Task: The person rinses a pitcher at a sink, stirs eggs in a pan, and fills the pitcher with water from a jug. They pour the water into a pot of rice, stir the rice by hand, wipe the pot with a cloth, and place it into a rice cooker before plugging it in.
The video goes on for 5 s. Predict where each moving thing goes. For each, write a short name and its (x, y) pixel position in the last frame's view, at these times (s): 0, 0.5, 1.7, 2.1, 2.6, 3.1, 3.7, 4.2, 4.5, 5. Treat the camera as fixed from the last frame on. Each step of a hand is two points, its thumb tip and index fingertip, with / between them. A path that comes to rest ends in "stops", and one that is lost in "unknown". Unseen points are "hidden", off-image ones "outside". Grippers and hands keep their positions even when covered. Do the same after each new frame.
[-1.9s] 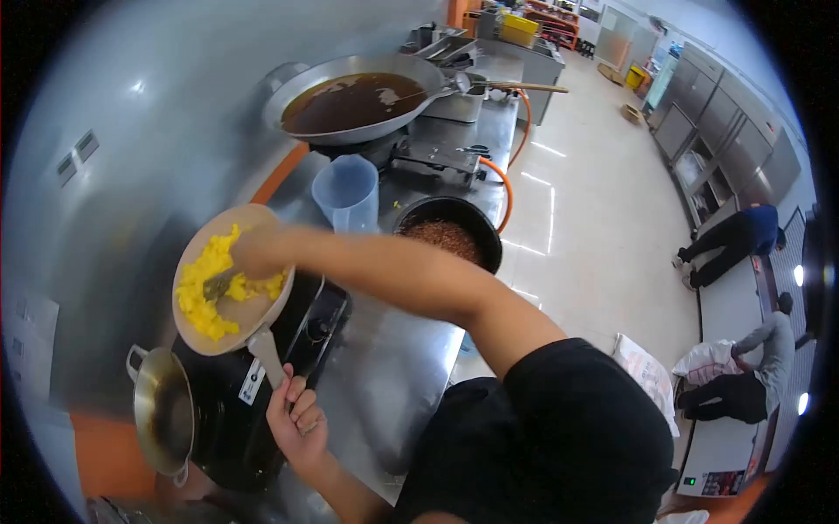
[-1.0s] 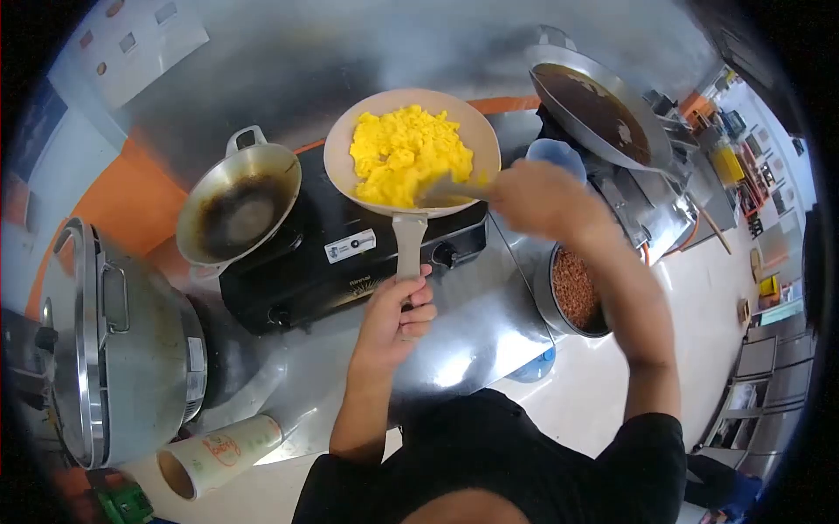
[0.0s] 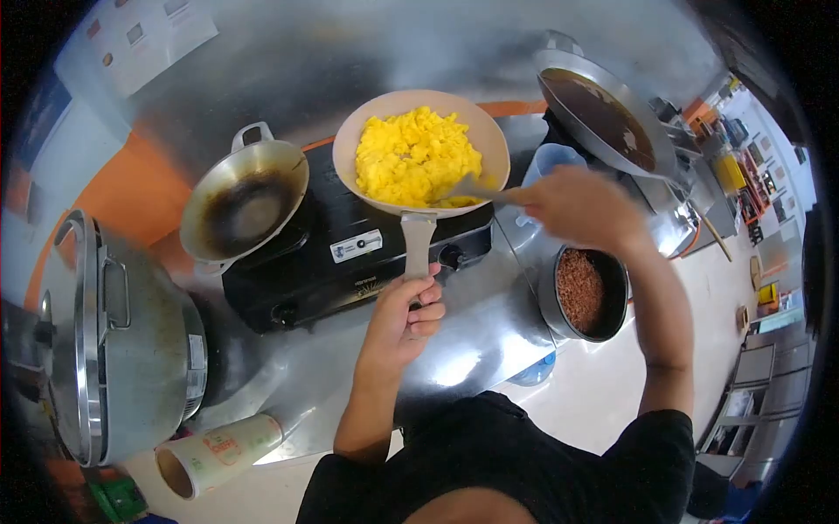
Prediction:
beige frying pan with scrambled eggs: (421, 153) (425, 154) (422, 152) (431, 150) (443, 161) stops
gray spatula: (482, 193) (440, 112) (462, 160) (477, 164) (492, 193) (492, 193) (492, 193) (492, 193) (492, 193) hidden
clear plastic measuring pitcher: (553, 168) (553, 168) (553, 168) (553, 168) (553, 168) (554, 188) (588, 233) (574, 252) (557, 262) (557, 262)
black inner pot of red rice: (583, 291) (583, 291) (583, 291) (583, 291) (583, 291) (583, 290) (556, 365) (382, 380) stops
large blue water jug: (535, 369) (535, 369) (535, 369) (535, 369) (535, 369) (535, 369) (535, 369) (535, 369) (535, 369) (554, 350)
left hand: (427, 277)/(437, 268) (430, 277)/(443, 266) (431, 271)/(446, 261) (435, 262)/(447, 256) (421, 299)/(445, 294) (540, 211)/(527, 201) (567, 255)/(554, 246) (559, 294)/(546, 287) (563, 321)/(548, 303) (490, 418)/(480, 407)
right hand: (532, 199)/(513, 188) (481, 130)/(471, 121) (501, 176)/(493, 171) (512, 195)/(509, 189) (655, 322)/(652, 321) (620, 314)/(617, 300) (592, 394)/(587, 365) (438, 415)/(429, 389) (518, 387)/(514, 386) (552, 343)/(553, 346)

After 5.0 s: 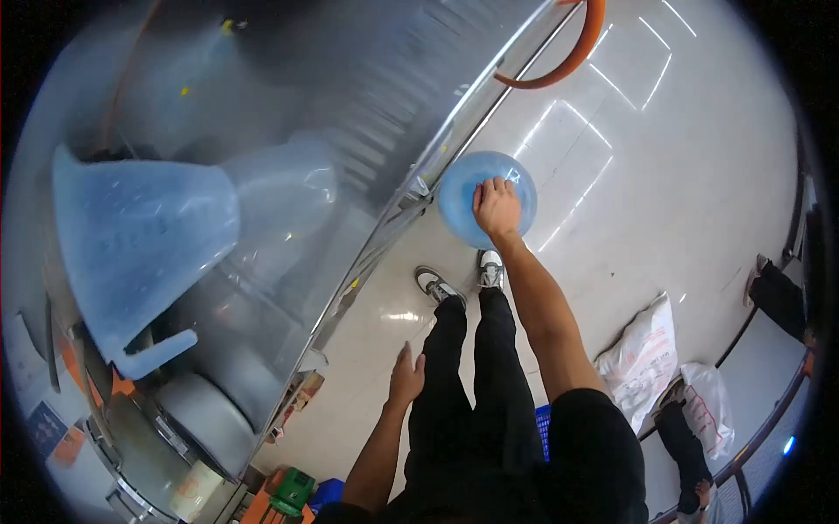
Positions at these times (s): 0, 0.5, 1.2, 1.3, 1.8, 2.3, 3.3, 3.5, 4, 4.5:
large blue water jug: (486, 199) (495, 192) (511, 193) (509, 193) (513, 198) (520, 198) (512, 183) (503, 176) (495, 188) (503, 178)
left hand: (421, 351)/(406, 336) (471, 211)/(477, 208) (501, 211)/(488, 191) (501, 212)/(487, 191) (503, 218)/(483, 188) (505, 221)/(487, 184) (506, 220)/(484, 193) (517, 227)/(507, 221) (411, 83)/(369, 64) (518, 207)/(501, 183)
right hand: (481, 184)/(489, 187) (479, 196)/(484, 191) (488, 180)/(494, 185) (486, 183)/(493, 184) (485, 187)/(492, 188) (488, 185)/(496, 191) (486, 192)/(495, 192) (507, 197)/(506, 205) (497, 181)/(503, 193) (548, 191)/(539, 199)

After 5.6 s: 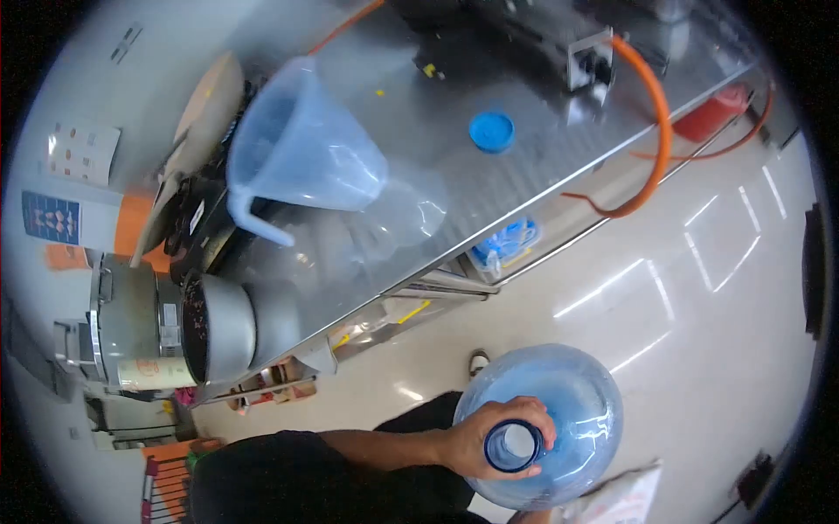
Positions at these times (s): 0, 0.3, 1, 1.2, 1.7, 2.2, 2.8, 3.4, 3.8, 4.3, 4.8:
large blue water jug: (540, 426) (528, 446) (555, 192) (578, 102) (596, 26) outside outside outside outside outside outside
left hand: (534, 462)/(547, 434) (388, 487)/(414, 376) (165, 72)/(230, 64) (186, 65)/(241, 64) (237, 55)/(287, 62) (227, 61)/(274, 48) (232, 46)/(266, 29) (239, 71)/(262, 54) (233, 77)/(264, 53) (232, 62)/(265, 41) (251, 61)/(275, 42)
right hand: (575, 466)/(564, 447) (628, 512)/(621, 474) unknown

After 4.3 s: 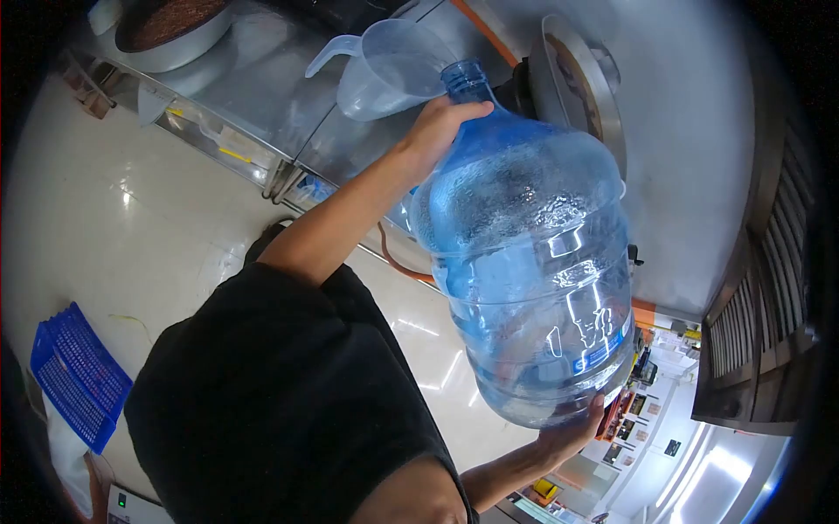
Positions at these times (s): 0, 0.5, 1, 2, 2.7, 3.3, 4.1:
large blue water jug: (527, 259) (527, 267) (529, 266) (531, 267) (530, 266) (529, 266) (499, 256)
left hand: (489, 104)/(496, 115) (486, 111)/(493, 119) (486, 114)/(495, 123) (486, 113)/(493, 124) (484, 113)/(491, 122) (483, 112)/(490, 119) (513, 118)/(496, 102)
right hand: (600, 398)/(602, 373) (601, 398)/(603, 373) (601, 390)/(597, 370) (605, 387)/(602, 366) (604, 387)/(601, 365) (602, 386)/(600, 365) (556, 376)/(541, 346)

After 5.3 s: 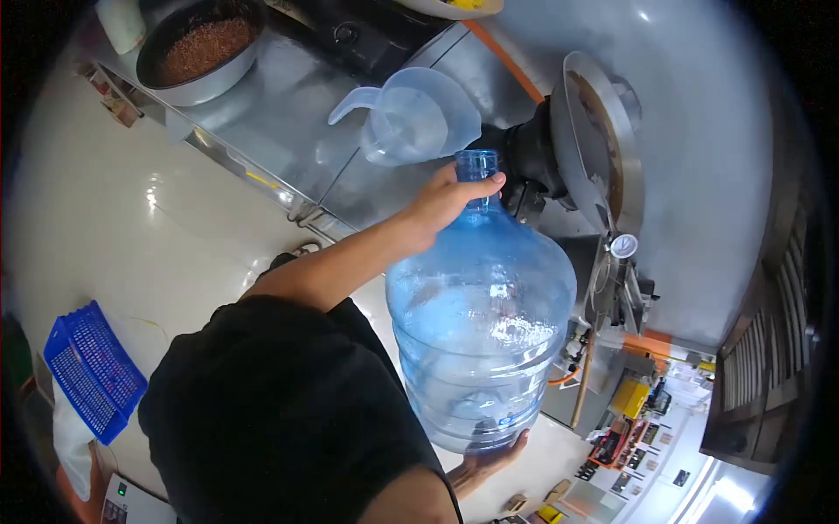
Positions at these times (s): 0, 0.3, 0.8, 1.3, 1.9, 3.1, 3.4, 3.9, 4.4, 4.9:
large blue water jug: (480, 321) (500, 314) (511, 305) (511, 310) (506, 310) (488, 305) (448, 307) (365, 291) (358, 321) (335, 272)
left hand: (503, 177)/(496, 182) (491, 147)/(491, 158) (473, 128)/(480, 141) (478, 129)/(485, 143) (481, 133)/(486, 145) (484, 129)/(492, 147) (494, 136)/(503, 158) (479, 294)/(490, 269) (402, 365)/(419, 354) (358, 297)/(369, 289)
right hand: (529, 431)/(518, 410) (566, 427)/(556, 405) (591, 427)/(581, 405) (587, 432)/(577, 413) (584, 430)/(573, 409) (568, 428)/(559, 410) (552, 428)/(531, 406) (427, 394)/(411, 367) (347, 378)/(334, 372) (275, 375)/(263, 377)

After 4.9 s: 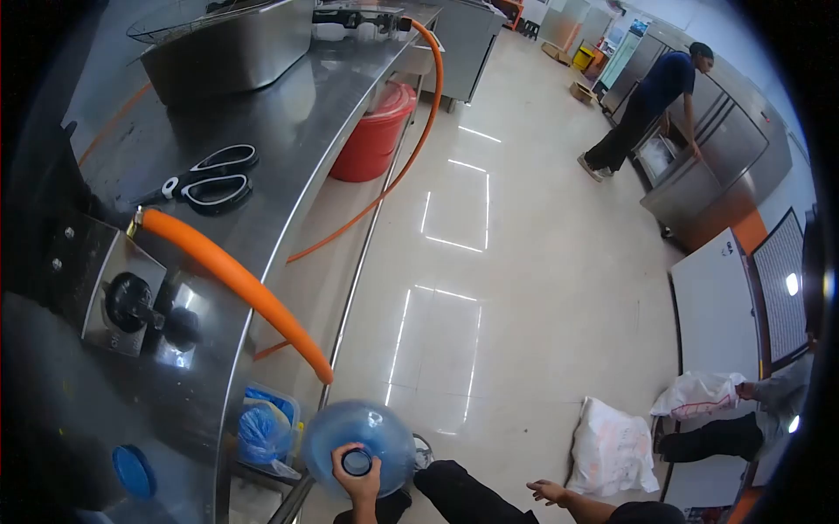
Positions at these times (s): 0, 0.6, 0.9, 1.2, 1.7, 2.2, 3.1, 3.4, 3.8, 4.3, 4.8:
left hand: (377, 456)/(358, 447) (388, 463)/(368, 446) outside outside unknown
right hand: (525, 484)/(529, 489) (490, 494)/(476, 506) outside unknown

